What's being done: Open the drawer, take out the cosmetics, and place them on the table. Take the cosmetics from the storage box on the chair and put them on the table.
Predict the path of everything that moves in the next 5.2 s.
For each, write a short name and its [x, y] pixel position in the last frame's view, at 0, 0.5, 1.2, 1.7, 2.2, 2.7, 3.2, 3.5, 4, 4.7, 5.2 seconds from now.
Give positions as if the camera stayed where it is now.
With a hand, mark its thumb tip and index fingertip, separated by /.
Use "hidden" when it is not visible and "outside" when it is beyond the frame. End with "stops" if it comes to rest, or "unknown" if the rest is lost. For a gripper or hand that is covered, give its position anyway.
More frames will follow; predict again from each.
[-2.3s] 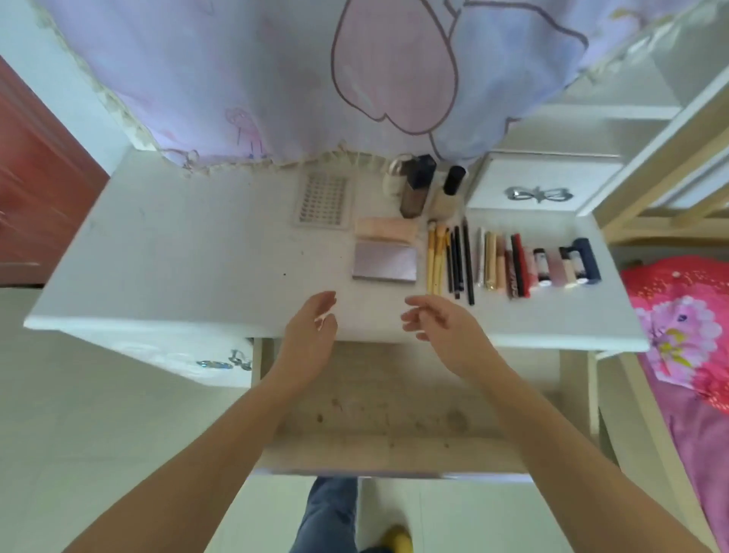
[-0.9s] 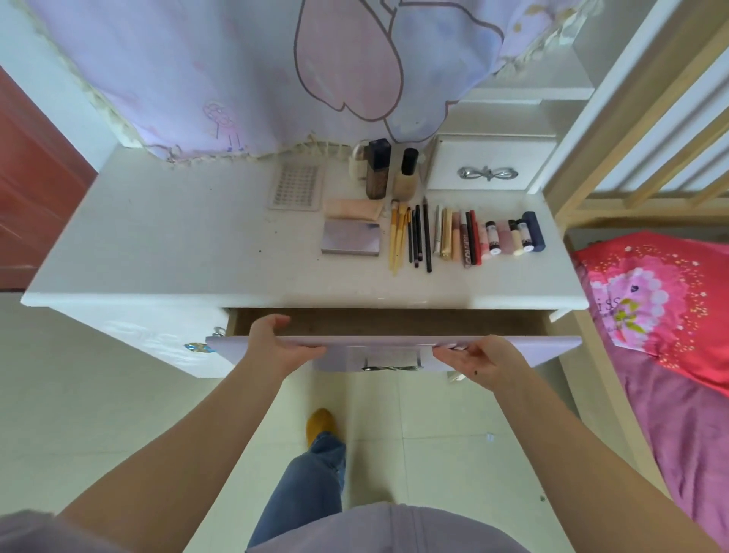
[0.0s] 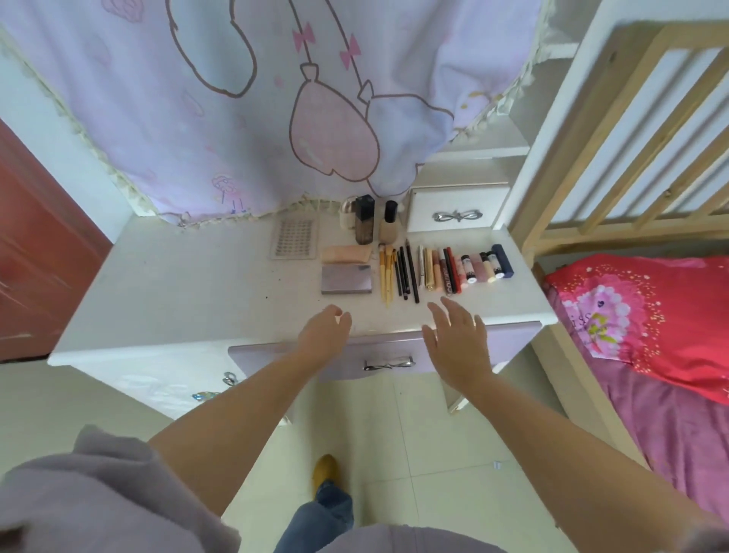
left hand: [346, 312]/[342, 313] [441, 381]/[443, 350] outside unknown
right hand: [427, 331]/[433, 313] [470, 394]/[510, 370] outside unknown

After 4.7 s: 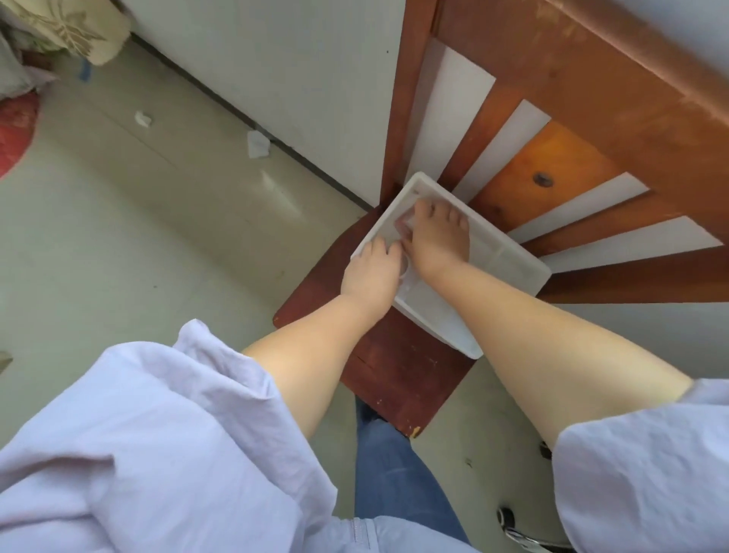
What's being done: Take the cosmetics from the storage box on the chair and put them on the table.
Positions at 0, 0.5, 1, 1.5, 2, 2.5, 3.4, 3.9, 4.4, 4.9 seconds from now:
small round white makeup pot: [401, 265] [307, 293] outside outside outside outside outside outside outside outside
square pink blush compact: [407, 225] [369, 262] [54, 551] outside outside outside outside outside outside outside
small translucent square case: [370, 272] [357, 265] outside outside outside outside outside outside outside outside
left hand: [393, 272]/[392, 250] [306, 310]/[297, 272] outside outside outside outside outside outside outside outside
right hand: [407, 222]/[422, 206] [366, 265]/[379, 242] outside/[38, 540] outside outside outside outside outside outside outside

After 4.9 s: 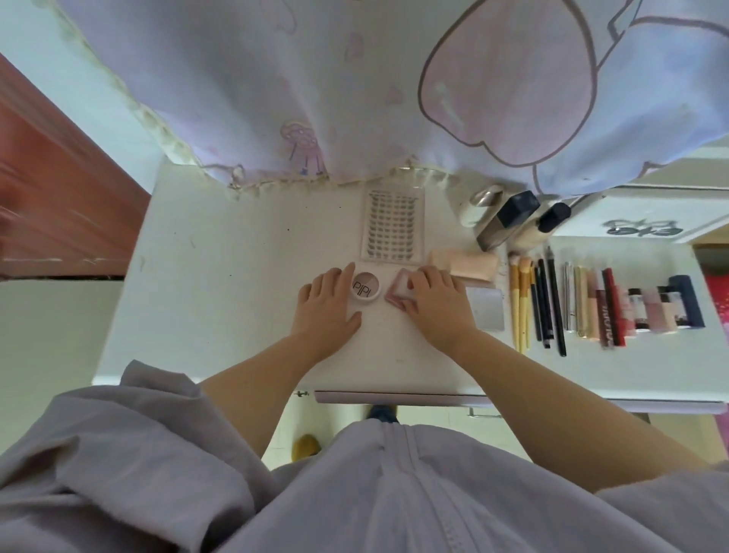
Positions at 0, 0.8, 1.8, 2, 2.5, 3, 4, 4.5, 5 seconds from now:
small translucent square case: [403, 285] [376, 326] [371, 336] [371, 336] hidden hidden hidden hidden hidden
left hand: [359, 308]/[347, 260] [343, 315]/[327, 279] outside outside outside unknown
right hand: [400, 294]/[415, 283] [383, 334]/[399, 328] outside outside outside unknown

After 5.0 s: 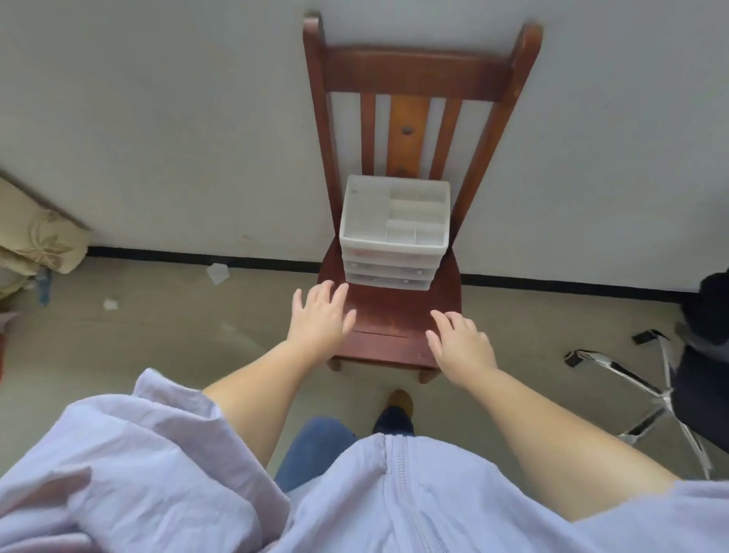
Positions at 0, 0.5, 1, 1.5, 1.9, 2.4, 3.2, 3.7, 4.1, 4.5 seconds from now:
rounded pink compact: hidden hidden [363, 256] [363, 256] [370, 278] [351, 315] [340, 261] [306, 407] outside outside
clear square case of peach makeup: hidden hidden [404, 274] [401, 280] [401, 289] [407, 328] [388, 263] [334, 341] outside outside
clear plastic organizer drawer: [391, 259] [389, 258] [393, 285] [387, 276] [387, 276] [389, 280] [380, 257] [380, 257] hidden hidden
left hand: [350, 307]/[342, 280] [354, 242]/[361, 242] [350, 246]/[359, 246] [365, 284]/[382, 271] [367, 289]/[381, 263] [373, 310]/[365, 305] [350, 275]/[339, 251] [324, 407]/[279, 393] outside outside
right hand: [431, 330]/[435, 310] [393, 266]/[393, 261] [383, 309]/[382, 298] [405, 272]/[400, 271] [398, 286]/[404, 269] [399, 304]/[403, 308] [379, 260]/[389, 249] [363, 351]/[348, 333] outside outside

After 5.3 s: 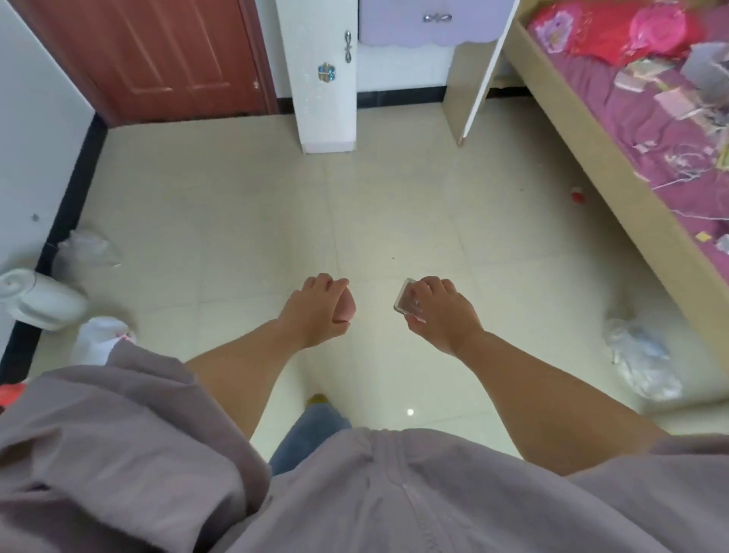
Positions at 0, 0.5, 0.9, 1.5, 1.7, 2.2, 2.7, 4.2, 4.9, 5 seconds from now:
rounded pink compact: [344, 304] [305, 128] [320, 62] outside outside outside outside hidden hidden hidden
clear square case of peach makeup: [409, 299] [362, 130] [364, 64] outside outside outside outside hidden hidden hidden
left hand: [346, 320]/[344, 278] [311, 144]/[305, 116] [324, 75]/[319, 53] outside outside outside outside [395, 74]/[416, 77] [493, 221]/[517, 238] [523, 250]/[549, 270]
right hand: [409, 312]/[415, 288] [362, 137]/[366, 124] [363, 70]/[368, 61] outside outside outside outside [389, 98]/[407, 109] [444, 255]/[453, 281] [463, 278]/[471, 307]

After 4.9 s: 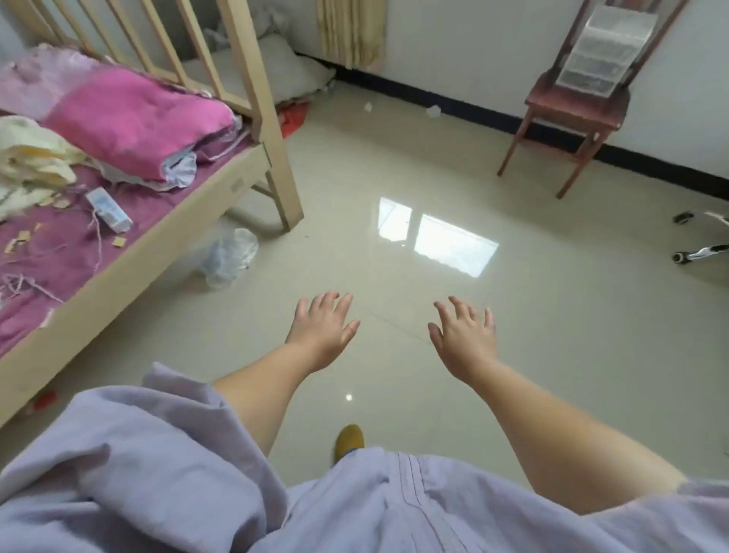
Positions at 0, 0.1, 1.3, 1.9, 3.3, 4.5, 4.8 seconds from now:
white square makeup palette: hidden hidden hidden hidden [596, 48] [589, 64] [578, 80]
brown eyeshadow palette: hidden hidden hidden hidden [611, 54] [611, 56] [603, 71]
left hand: [354, 316]/[347, 289] [365, 272]/[358, 249] [536, 48]/[534, 44] [598, 31]/[596, 27] [586, 53]/[597, 52] [588, 65]/[589, 59] [582, 78]/[571, 84]
right hand: [432, 321]/[438, 299] [439, 287]/[445, 270] [577, 72]/[582, 74] [623, 53]/[624, 60] [615, 60]/[606, 62] [606, 66]/[610, 63] [599, 80]/[597, 81]

